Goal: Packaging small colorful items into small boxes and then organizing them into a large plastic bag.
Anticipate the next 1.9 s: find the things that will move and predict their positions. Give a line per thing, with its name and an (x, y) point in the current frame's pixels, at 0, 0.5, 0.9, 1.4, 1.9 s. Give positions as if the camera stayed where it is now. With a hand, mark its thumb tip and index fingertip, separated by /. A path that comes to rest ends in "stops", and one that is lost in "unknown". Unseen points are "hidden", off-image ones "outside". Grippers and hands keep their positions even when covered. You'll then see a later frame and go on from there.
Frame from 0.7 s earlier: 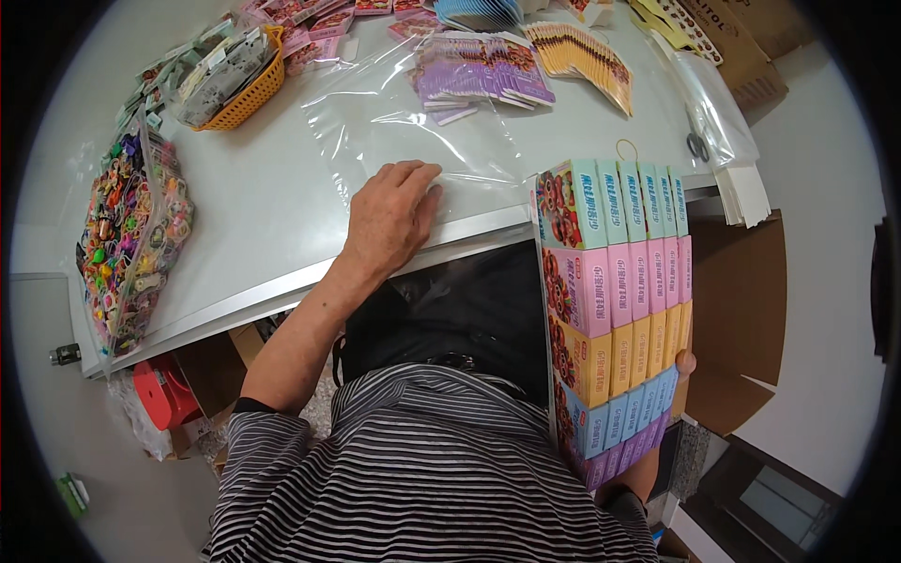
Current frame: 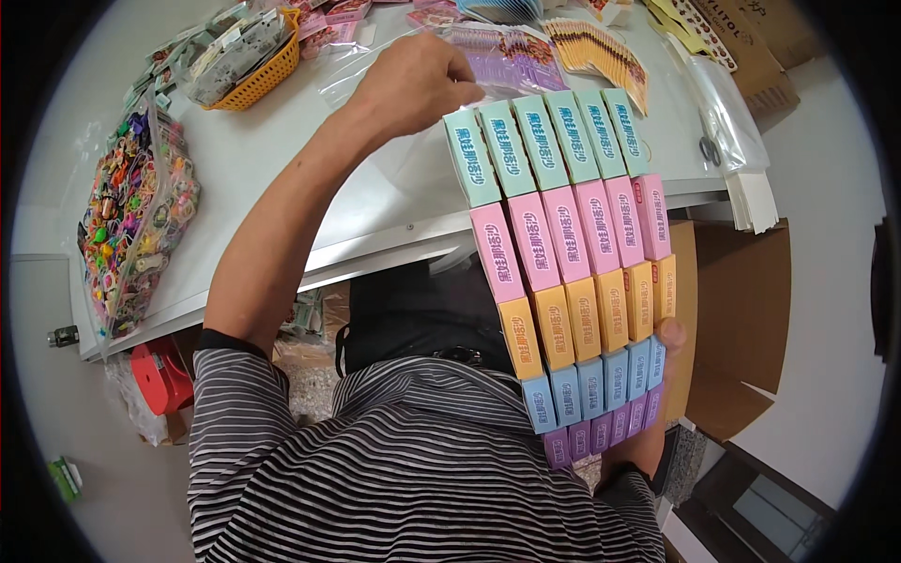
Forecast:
stack of colorful small boxes: (574, 289) (529, 260) (451, 244) (440, 259) (440, 259)
clear plastic bag: (415, 84) (419, 61) (409, 46) (385, 65) (403, 53)
left hand: (475, 90)/(462, 86) (461, 59)/(453, 53) (413, 73)/(414, 83) (405, 96)/(401, 105) (404, 75)/(395, 72)
right hand: (665, 320)/(623, 249) (628, 269)/(571, 213) (523, 235)/(473, 201) (531, 201)/(516, 185) (434, 84)/(433, 59)

